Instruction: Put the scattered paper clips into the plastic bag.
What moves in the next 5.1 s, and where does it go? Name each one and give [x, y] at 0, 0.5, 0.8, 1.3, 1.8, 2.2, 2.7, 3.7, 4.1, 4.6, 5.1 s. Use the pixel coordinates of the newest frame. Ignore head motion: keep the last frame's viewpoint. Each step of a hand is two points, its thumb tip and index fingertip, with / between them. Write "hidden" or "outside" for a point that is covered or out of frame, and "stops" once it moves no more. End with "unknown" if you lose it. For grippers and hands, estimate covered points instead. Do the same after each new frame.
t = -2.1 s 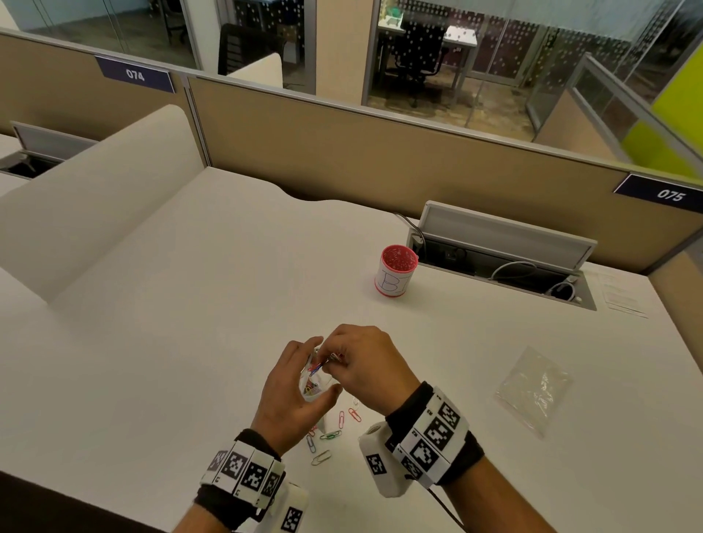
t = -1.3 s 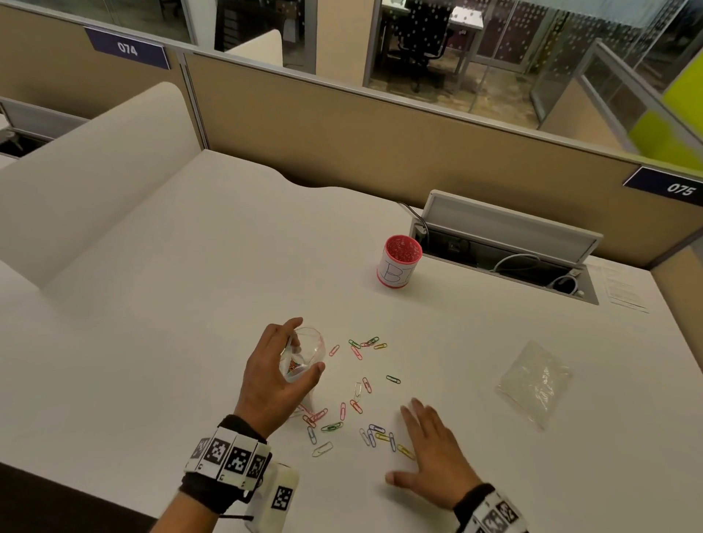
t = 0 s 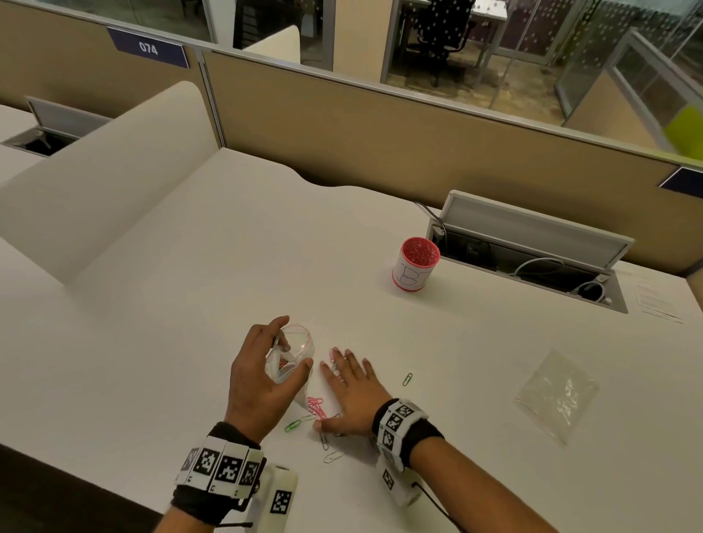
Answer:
clear plastic zip bag: [291, 354] [288, 354] [277, 354] [263, 359] [280, 374] [276, 371] [280, 377] [297, 374] [326, 377] [333, 387] [333, 386]
bunch of colored paper clips: [321, 415] [359, 427] [345, 425] [337, 385] [393, 393] [395, 390] [402, 399] [393, 408] [400, 410] [355, 364] [389, 434]
left hand: [306, 360]/[289, 318] [303, 357]/[286, 317] [291, 354]/[272, 313] [278, 360]/[260, 318] [294, 376]/[280, 333] [289, 374]/[276, 330] [295, 380]/[279, 336] [311, 377]/[297, 334] [342, 383]/[328, 337] [355, 388]/[351, 353] [354, 386]/[349, 349]
right hand: [313, 430]/[321, 365] [293, 503]/[289, 426] [286, 509]/[278, 434] [292, 447]/[298, 383] [335, 483]/[338, 409] [346, 483]/[356, 431] [400, 462]/[441, 388] [401, 391]/[395, 387] [381, 361]/[378, 356] [345, 370]/[330, 366] [358, 370]/[338, 362]

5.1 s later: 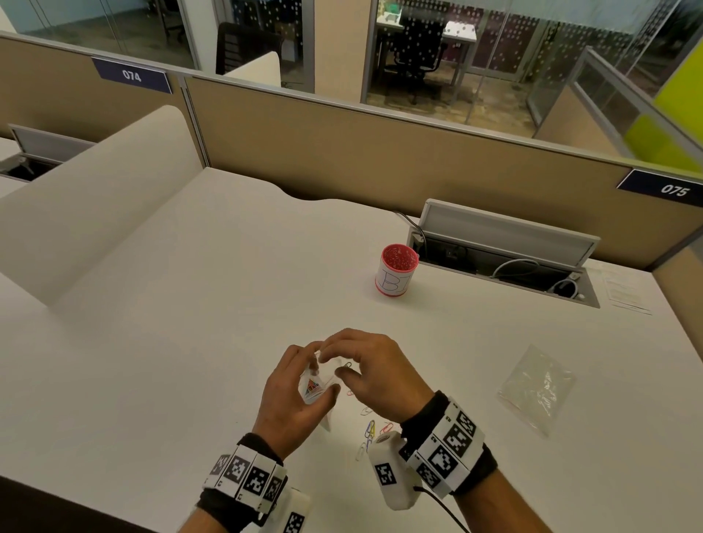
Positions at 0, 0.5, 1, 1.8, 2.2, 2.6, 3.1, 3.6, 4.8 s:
clear plastic zip bag: [315, 386] [314, 382] [308, 371] [264, 378] [267, 381] [275, 382] [281, 381] [275, 386] [294, 398]
bunch of colored paper clips: [371, 426] [371, 426] [371, 426] [365, 402] [370, 415] [375, 430] [376, 430] [361, 427] [303, 371]
left hand: [335, 384]/[330, 350] [331, 378]/[320, 339] [290, 359]/[332, 374] [252, 373]/[270, 373] [252, 370]/[270, 367] [259, 371]/[277, 366] [266, 372]/[284, 369] [263, 377]/[281, 375] [275, 381]/[297, 380]
right hand: [339, 369]/[319, 362] [334, 373]/[330, 374] [332, 364]/[322, 362] [343, 427]/[369, 369] [333, 438]/[342, 378] [384, 468]/[394, 401] [392, 434]/[396, 398] [367, 428]/[363, 420] [301, 371]/[299, 368]

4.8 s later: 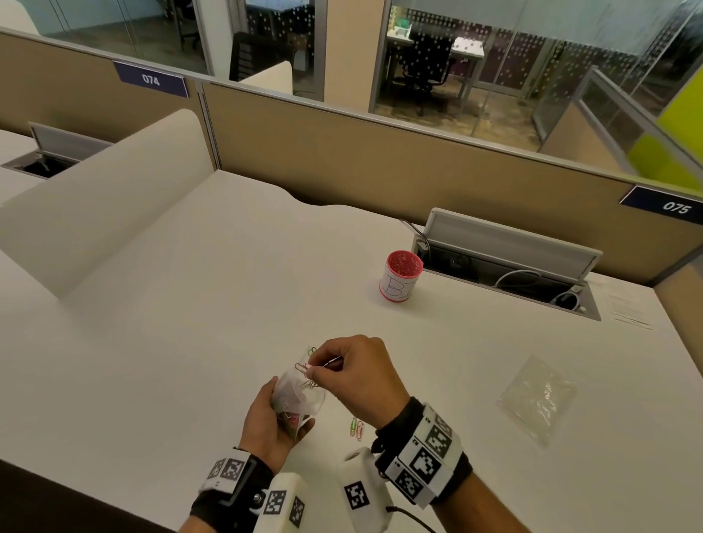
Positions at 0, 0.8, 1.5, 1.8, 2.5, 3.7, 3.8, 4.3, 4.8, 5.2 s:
bunch of colored paper clips: [310, 368] [289, 388] [291, 391] [288, 390] [300, 395] [291, 390] stops
right hand: [308, 367]/[306, 365] [384, 400]/[389, 386] [355, 457]/[364, 439] [373, 418]/[372, 418] [329, 384]/[323, 383] [352, 428]/[357, 420] [356, 425]/[355, 422] [360, 433]/[363, 420] [367, 446]/[358, 439] [391, 470]/[381, 464]

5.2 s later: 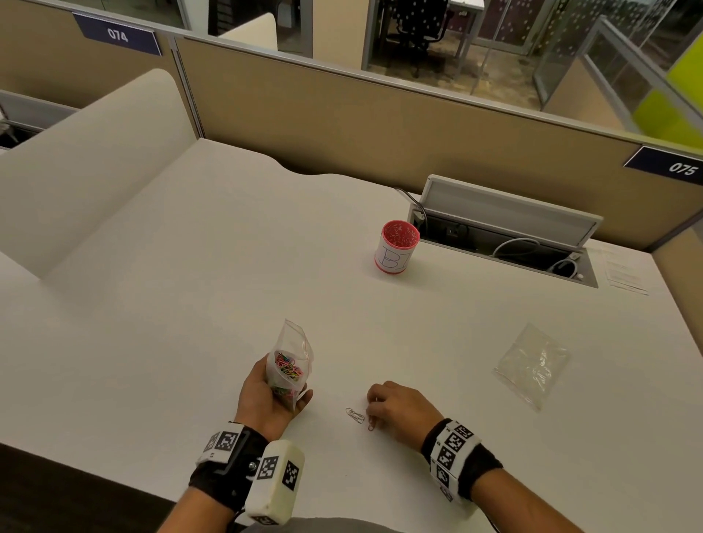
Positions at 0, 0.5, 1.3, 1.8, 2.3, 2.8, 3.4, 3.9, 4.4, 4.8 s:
right hand: [388, 438]/[378, 433] [371, 410]/[374, 409] [361, 409]/[364, 412] [338, 348]/[337, 356] [349, 352]/[344, 346] [363, 459]/[355, 425] [366, 411]/[356, 410] [333, 356]/[333, 348] [356, 375]/[352, 362] [370, 421]/[359, 403]

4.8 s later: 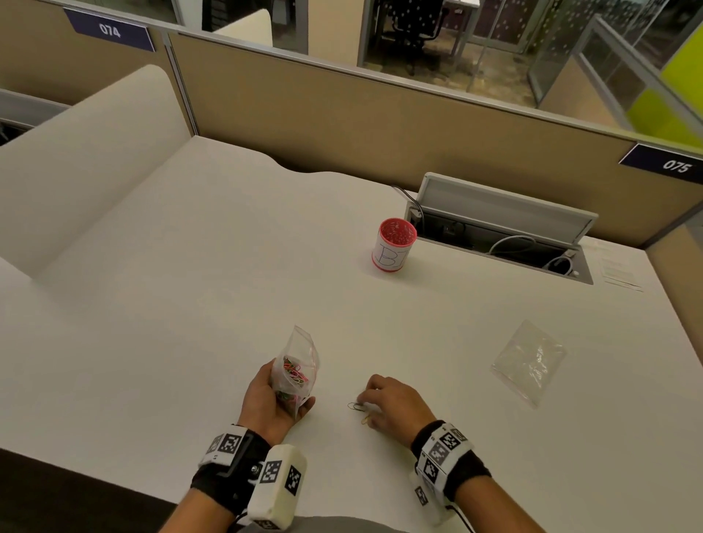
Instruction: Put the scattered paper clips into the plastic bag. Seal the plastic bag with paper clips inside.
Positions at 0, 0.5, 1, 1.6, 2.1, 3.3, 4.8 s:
clear plastic zip bag: [294, 369] [291, 368] [293, 369] [299, 370] [299, 368] [347, 341] [330, 356]
bunch of colored paper clips: [293, 374] [291, 373] [292, 373] [298, 374] [298, 372] [348, 351] [328, 368]
left hand: [282, 362]/[301, 363] [278, 362]/[297, 363] [279, 361]/[299, 363] [286, 360]/[305, 361] [286, 357]/[306, 358] [324, 325]/[326, 312] [323, 324]/[325, 332]
right hand: [369, 418]/[358, 401] [367, 415]/[367, 407] [363, 408]/[368, 409] [309, 356]/[323, 359] [300, 353]/[317, 331] [345, 310]/[342, 314] [337, 330]/[337, 329]

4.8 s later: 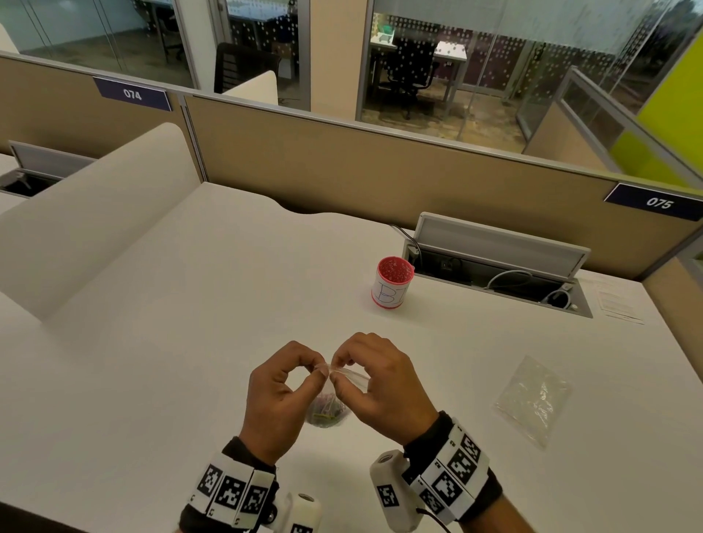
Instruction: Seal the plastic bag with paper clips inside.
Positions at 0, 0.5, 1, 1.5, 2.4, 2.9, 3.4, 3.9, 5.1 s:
clear plastic zip bag: [328, 399] [327, 389] [332, 389] [323, 393] [327, 389] [318, 388] [331, 388] [341, 385] [373, 403]
bunch of colored paper clips: [326, 411] [324, 400] [334, 400] [321, 406] [326, 399] [316, 399] [328, 403] [340, 405] [381, 382]
left hand: [321, 367]/[323, 375] [312, 365]/[315, 371] [324, 374]/[328, 374] [316, 370]/[320, 375] [315, 371]/[318, 377] [307, 371]/[311, 378] [318, 364]/[323, 370] [323, 387]/[328, 390] [360, 424]/[355, 413]
right hand: [335, 372]/[336, 371] [343, 372]/[342, 371] [347, 371]/[347, 375] [347, 373]/[350, 377] [362, 373]/[380, 378] [355, 378]/[361, 380] [334, 430]/[337, 387] [354, 404]/[347, 410] [389, 437]/[388, 430]

